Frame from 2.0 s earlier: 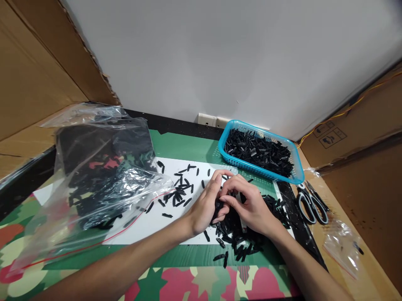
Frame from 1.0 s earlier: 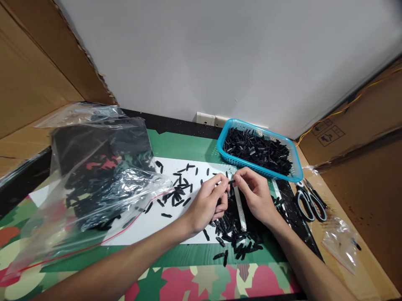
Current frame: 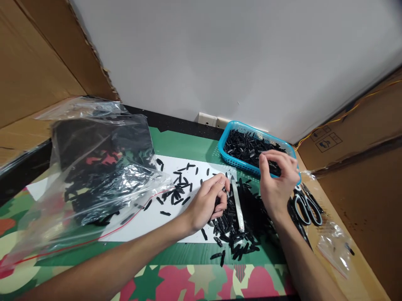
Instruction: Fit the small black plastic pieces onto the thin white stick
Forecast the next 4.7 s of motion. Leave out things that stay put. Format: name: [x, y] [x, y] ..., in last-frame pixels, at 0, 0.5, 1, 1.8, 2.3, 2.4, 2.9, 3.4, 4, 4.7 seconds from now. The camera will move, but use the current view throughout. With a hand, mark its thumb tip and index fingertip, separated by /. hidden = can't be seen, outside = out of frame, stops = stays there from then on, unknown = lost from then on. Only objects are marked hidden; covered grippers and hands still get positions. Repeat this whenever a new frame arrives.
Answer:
small black plastic piece: hidden hidden hidden [226, 180] [235, 173] hidden hidden hidden hidden hidden
small black plastic piece: hidden hidden hidden hidden hidden hidden hidden [224, 189] [229, 179] [228, 182]
left hand: [227, 177]/[227, 190] [213, 171]/[228, 182] [216, 171]/[228, 179] [227, 177]/[225, 191] [224, 175]/[224, 192] [222, 174]/[224, 190] [217, 171]/[228, 181] [226, 175]/[227, 185] [228, 178]/[223, 190] [229, 178]/[222, 190]
right hand: [257, 158]/[256, 161] [232, 185]/[227, 185] [219, 204]/[216, 206] [231, 178]/[229, 180] [241, 170]/[241, 176] [248, 159]/[248, 163] [220, 199]/[217, 200] [229, 188]/[228, 192] [234, 179]/[231, 179] [242, 184]/[227, 187]

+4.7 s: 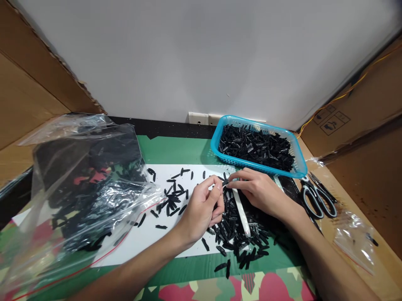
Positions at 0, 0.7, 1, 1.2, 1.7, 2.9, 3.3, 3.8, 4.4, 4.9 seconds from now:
thin white stick: [242, 212] [246, 209] [263, 173] [266, 176] [264, 179] [267, 183] [261, 203] [277, 201] [262, 196] [258, 204]
small black plastic piece: [224, 186] [218, 179] [223, 184] [223, 183] [223, 181] stops
right hand: [242, 184]/[226, 189] [242, 183]/[238, 185] [237, 184]/[239, 185] [237, 182]/[238, 183] [234, 184]/[236, 184] [233, 185]/[234, 186] [233, 189]/[230, 194] [241, 183]/[238, 182] [230, 188]/[234, 190] [230, 190]/[231, 192]

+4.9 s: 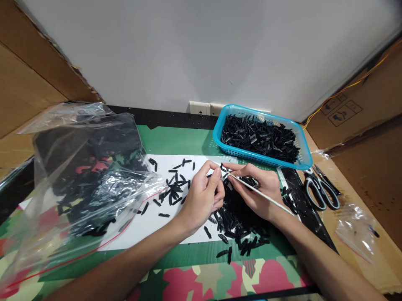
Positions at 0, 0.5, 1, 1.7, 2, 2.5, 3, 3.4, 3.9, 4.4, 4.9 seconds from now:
thin white stick: [261, 194] [251, 211] [260, 202] [256, 187] [265, 192] [263, 189] [257, 203] [255, 208] [263, 187] [263, 192] [259, 197]
right hand: [232, 181]/[233, 182] [232, 182]/[228, 188] [239, 173]/[237, 179] [235, 173]/[231, 172] [233, 177]/[231, 177] [230, 176]/[229, 176] [232, 182]/[230, 185] [236, 176]/[231, 183] [229, 176]/[228, 176] [230, 178]/[229, 179] [231, 180]/[231, 181]

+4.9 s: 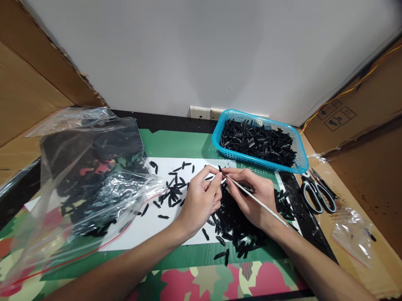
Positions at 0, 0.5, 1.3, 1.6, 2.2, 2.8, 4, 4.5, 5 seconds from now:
thin white stick: [256, 200] [249, 217] [231, 204] stops
left hand: [226, 174]/[221, 180] [228, 176]/[222, 183] [224, 174]/[223, 183] [224, 176]/[223, 184] [220, 171]/[221, 183] [209, 168]/[219, 175] [225, 176]/[224, 188] [222, 172]/[224, 191] [224, 174]/[224, 193]
right hand: [229, 183]/[229, 184] [229, 183]/[226, 188] [235, 174]/[223, 164] [231, 176]/[222, 171] [232, 176]/[226, 175] [219, 199]/[213, 197] [235, 174]/[228, 176] [240, 178]/[225, 182] [231, 181]/[224, 178]

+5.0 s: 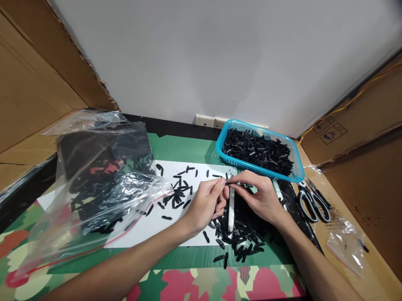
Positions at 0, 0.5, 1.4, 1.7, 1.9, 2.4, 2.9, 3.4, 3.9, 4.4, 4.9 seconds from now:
thin white stick: [232, 207] [232, 207] [232, 207] [232, 207] [232, 207] [232, 207] [232, 207] [232, 207] [232, 207] [230, 209] [261, 206]
small black plastic piece: hidden hidden hidden [229, 185] [228, 185] [228, 182] [228, 182] [228, 182] [226, 180] [225, 180] [222, 177]
left hand: [227, 178]/[226, 197] [221, 174]/[225, 192] [223, 175]/[229, 178] [226, 179]/[227, 192] [226, 180]/[224, 196] [226, 178]/[223, 194] [230, 182]/[226, 191] [229, 182]/[226, 192] [225, 178]/[221, 190] [225, 177]/[222, 187] [222, 175]/[219, 187]
right hand: [233, 185]/[227, 182] [251, 159]/[246, 152] [224, 198]/[226, 201] [232, 183]/[234, 184] [231, 184]/[233, 185] [231, 185]/[231, 184] [230, 184]/[231, 184] [231, 182]/[231, 185] [239, 185]/[224, 186] [234, 188]/[223, 191] [244, 179]/[240, 181]

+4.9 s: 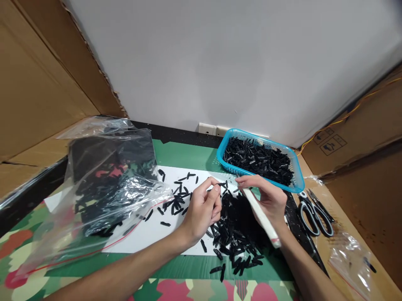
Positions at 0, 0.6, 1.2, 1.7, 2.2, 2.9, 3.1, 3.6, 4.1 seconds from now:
thin white stick: [259, 215] [271, 202] [259, 213] [259, 214] [259, 215] [245, 224] [245, 209] [238, 211] [238, 211]
left hand: [222, 183]/[219, 194] [226, 186]/[222, 196] [226, 185]/[222, 195] [226, 185]/[223, 193] [227, 186]/[223, 193] [228, 184]/[221, 196] [228, 184]/[224, 193] [227, 186]/[227, 195] [225, 185]/[227, 200]
right hand: [244, 187]/[240, 189] [240, 191]/[248, 191] [234, 198]/[238, 201] [234, 198]/[238, 201] [235, 197]/[239, 203] [233, 192]/[229, 198] [236, 190]/[232, 192] [234, 189]/[228, 183] [234, 189]/[230, 190]

